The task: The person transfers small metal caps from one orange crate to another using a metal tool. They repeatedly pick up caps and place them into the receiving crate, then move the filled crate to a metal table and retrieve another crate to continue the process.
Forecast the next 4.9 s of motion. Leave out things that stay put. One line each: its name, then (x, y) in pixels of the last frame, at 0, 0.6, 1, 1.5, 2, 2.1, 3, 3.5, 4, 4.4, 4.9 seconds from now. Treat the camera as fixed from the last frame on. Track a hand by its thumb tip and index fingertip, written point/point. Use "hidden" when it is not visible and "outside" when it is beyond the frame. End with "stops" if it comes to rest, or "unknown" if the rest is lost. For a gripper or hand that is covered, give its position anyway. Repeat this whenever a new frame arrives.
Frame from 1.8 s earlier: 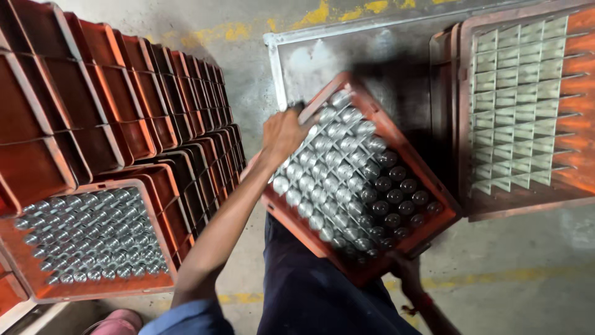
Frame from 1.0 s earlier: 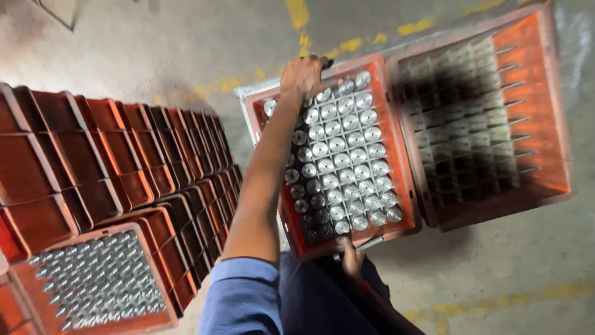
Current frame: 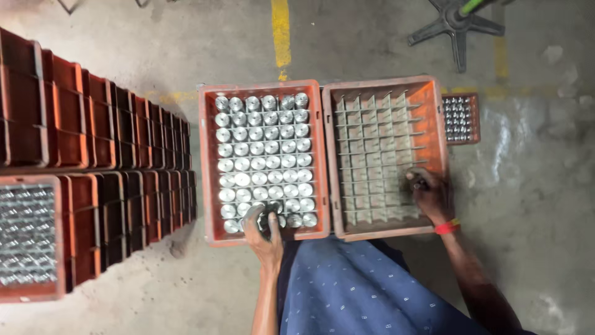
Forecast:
metal tool with long rod handle: (418, 182) (436, 156) (432, 152) (409, 208) (393, 219) (397, 216) (393, 187) (411, 186) (395, 202) (397, 201) (395, 193)
shiny metal cap: (310, 220) (310, 220) (310, 220) (310, 220) (313, 222) (311, 221) (385, 216) (343, 216) stops
shiny metal cap: (307, 204) (307, 204) (307, 204) (307, 204) (307, 204) (307, 204) (307, 204) (307, 204) (305, 203) (315, 200) (380, 218)
left hand: (270, 215)/(259, 209) (257, 204)/(243, 203) (257, 200)/(244, 200) (301, 220)/(312, 209) (308, 235)/(310, 218) (316, 231)/(307, 214) (388, 222)/(373, 211) (330, 232)/(334, 215) (306, 208)/(292, 196) (330, 199)/(318, 202) (382, 224)/(370, 210)
right hand: (411, 173)/(414, 171) (420, 160)/(430, 142) (420, 153)/(433, 133) (406, 192)/(394, 196) (378, 212)/(368, 214) (381, 210)/(371, 209) (370, 189)/(366, 184) (393, 183)/(390, 176) (381, 196)/(376, 202) (379, 198)/(373, 194) (371, 193)/(370, 187)

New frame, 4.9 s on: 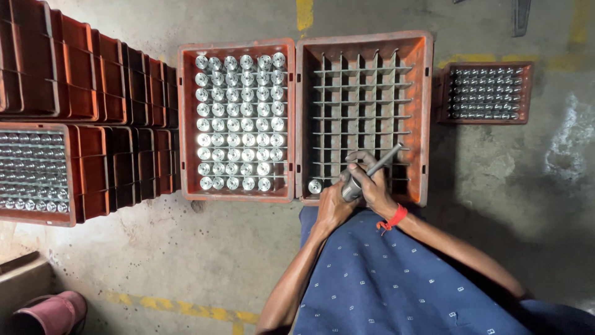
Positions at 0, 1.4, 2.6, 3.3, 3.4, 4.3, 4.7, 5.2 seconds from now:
metal tool with long rod handle: (376, 167) (394, 180) (403, 167) (392, 178) (394, 181) (388, 171) (405, 163) (416, 177)
shiny metal cap: (351, 191) (330, 186) stops
shiny metal cap: (277, 154) (263, 166) (345, 187) (351, 186) stops
shiny metal cap: (277, 140) (277, 140) (277, 140) (278, 141) (259, 144) (359, 191) (353, 186) (366, 186)
left hand: (360, 198)/(351, 183) (280, 170)/(262, 157) (326, 203)/(337, 187) (290, 150)/(277, 137) (274, 150)/(261, 137) (366, 204)/(358, 185) (356, 197)/(346, 177) (308, 174)/(309, 166)
right hand: (350, 165)/(349, 159) (374, 174)/(370, 172) (384, 162)/(385, 156) (372, 174)/(372, 169) (374, 176)/(374, 170) (364, 166)/(363, 162) (385, 155)/(384, 150) (397, 168)/(397, 162)

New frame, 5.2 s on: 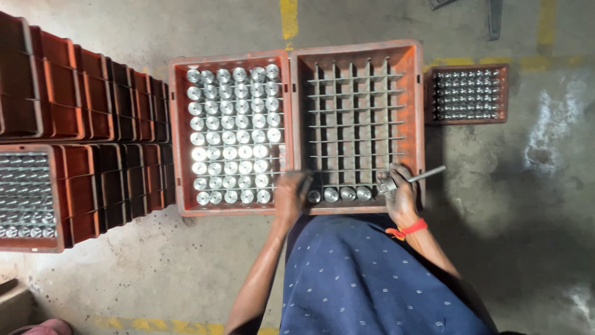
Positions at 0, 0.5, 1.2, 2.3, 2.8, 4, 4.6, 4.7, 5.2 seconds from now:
metal tool with long rod handle: (411, 180) (399, 181) (380, 170) (410, 181) (398, 183) (433, 158) (437, 187) (435, 186) (417, 189)
shiny metal cap: (273, 135) (279, 137) (355, 194) hidden hidden hidden (381, 191) stops
shiny metal cap: (273, 119) (273, 119) (273, 119) (273, 119) (265, 140) (384, 191) hidden hidden hidden
shiny metal cap: (272, 104) (272, 104) (272, 104) (272, 104) (272, 104) (272, 104) (272, 104) (272, 104) (261, 121)
left hand: (306, 183)/(307, 175) (286, 144)/(272, 127) (364, 203)/(355, 188) (280, 129)/(262, 114) (282, 143)/(276, 132) (377, 203)/(380, 186) (275, 141)/(268, 130) (269, 121)/(255, 110) (275, 127)/(255, 115)
right hand: (392, 172)/(392, 166) (379, 177)/(376, 172) (357, 168)/(356, 163) (389, 174)/(389, 168) (378, 179)/(375, 172) (412, 152)/(411, 145) (421, 173)/(420, 167) (418, 173)/(418, 167) (396, 180)/(396, 172)

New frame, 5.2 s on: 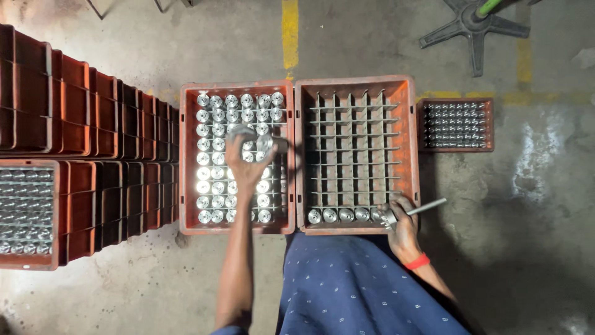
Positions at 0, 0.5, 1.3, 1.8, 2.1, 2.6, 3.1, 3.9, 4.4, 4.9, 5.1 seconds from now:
metal tool with long rod handle: (412, 212) (379, 187) (381, 189) (400, 220) (398, 224) (413, 200) (406, 216) (370, 185) (370, 190) (400, 190) (400, 202)
shiny metal cap: (265, 143) (348, 212) (354, 217) (314, 197) stops
shiny metal cap: (276, 114) (276, 114) (276, 114) (276, 114) (276, 114) (276, 114) (277, 115) (341, 211) (349, 216) (329, 201) (330, 199)
left hand: (278, 149)/(259, 138) (353, 220)/(347, 209) (364, 230)/(355, 214) (308, 214)/(314, 198) (309, 194)/(317, 175) (315, 197)/(317, 187) (289, 117)/(275, 101) (351, 217)/(341, 206) (359, 228)/(350, 210) (317, 222)/(326, 205) (293, 167)/(293, 157)
right hand: (392, 203)/(392, 196) (356, 184)/(354, 178) (359, 188)/(356, 182) (397, 225)/(388, 204) (411, 224)/(397, 210) (399, 195)/(394, 194) (390, 206)/(388, 201) (352, 177)/(347, 175) (350, 187)/(345, 185) (386, 180)/(385, 176) (386, 192)/(384, 187)

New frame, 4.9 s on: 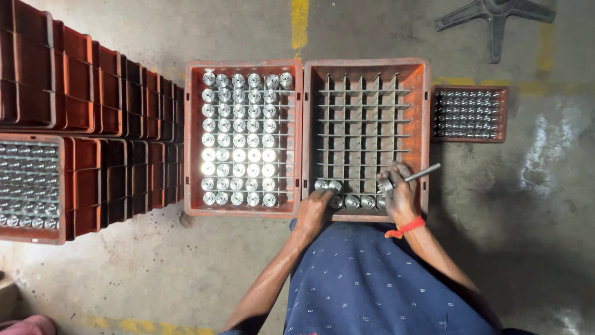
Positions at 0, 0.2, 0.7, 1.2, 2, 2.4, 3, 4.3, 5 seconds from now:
metal tool with long rod handle: (407, 179) (407, 191) (406, 210) (386, 180) (413, 170) (406, 190) (390, 192) (426, 175) (400, 191)
shiny metal cap: (285, 79) (285, 79) (288, 79) (327, 171) (350, 189) stops
shiny metal cap: (268, 184) (268, 184) (268, 184) (268, 184) (268, 184) (267, 184) (273, 180) (370, 188) (367, 186)
left hand: (322, 207)/(331, 191) (299, 152)/(300, 141) (295, 84)/(284, 66) (338, 177)/(332, 168) (336, 206)/(346, 180) (284, 196)/(276, 184) (285, 181)/(277, 171) (353, 206)/(364, 192) (267, 209)/(255, 204)
right hand: (393, 169)/(393, 164) (392, 181)/(391, 176) (393, 198)/(390, 192) (369, 172)/(368, 166) (397, 160)/(397, 157) (390, 179)/(389, 174) (372, 185)/(370, 180) (411, 163)/(408, 158) (383, 183)/(380, 178)

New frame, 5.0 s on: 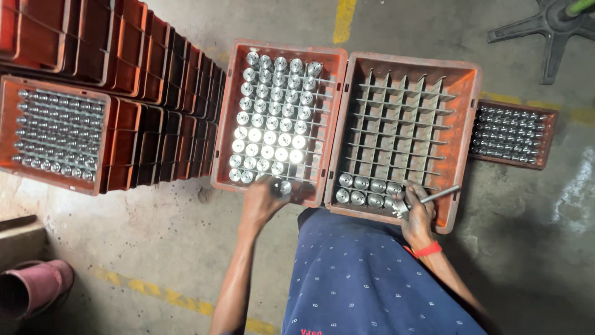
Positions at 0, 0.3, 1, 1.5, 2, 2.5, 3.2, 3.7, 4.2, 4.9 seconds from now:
metal tool with long rod handle: (425, 200) (413, 193) (425, 183) (462, 196) (429, 198) (419, 185) (445, 190) (472, 204) (438, 200) (413, 184)
shiny metal cap: (283, 188) (313, 167) (396, 206) (410, 191) (410, 191) (410, 191) (410, 191) (410, 191) (410, 191) hidden
shiny metal cap: (296, 157) (296, 157) (296, 157) (296, 157) (295, 157) (362, 193) (410, 206) (429, 196) stops
shiny metal cap: (298, 142) (298, 142) (298, 142) (298, 142) (298, 142) (298, 142) (298, 142) (298, 142) (299, 142) (380, 201)
left hand: (288, 195)/(276, 189) (333, 172)/(327, 169) (401, 220)/(391, 198) (380, 204)/(391, 192) (297, 165)/(285, 149) (365, 201)/(360, 185) (413, 220)/(405, 197) (371, 195)/(378, 183) (301, 147)/(290, 133) (378, 213)/(375, 204)
right hand: (409, 189)/(406, 183) (394, 185)/(391, 178) (408, 176)/(405, 171) (449, 182)/(447, 176) (415, 186)/(413, 180) (401, 173)/(398, 167) (429, 178)/(427, 174) (459, 189)/(456, 182) (424, 188)/(422, 182) (395, 173)/(389, 170)

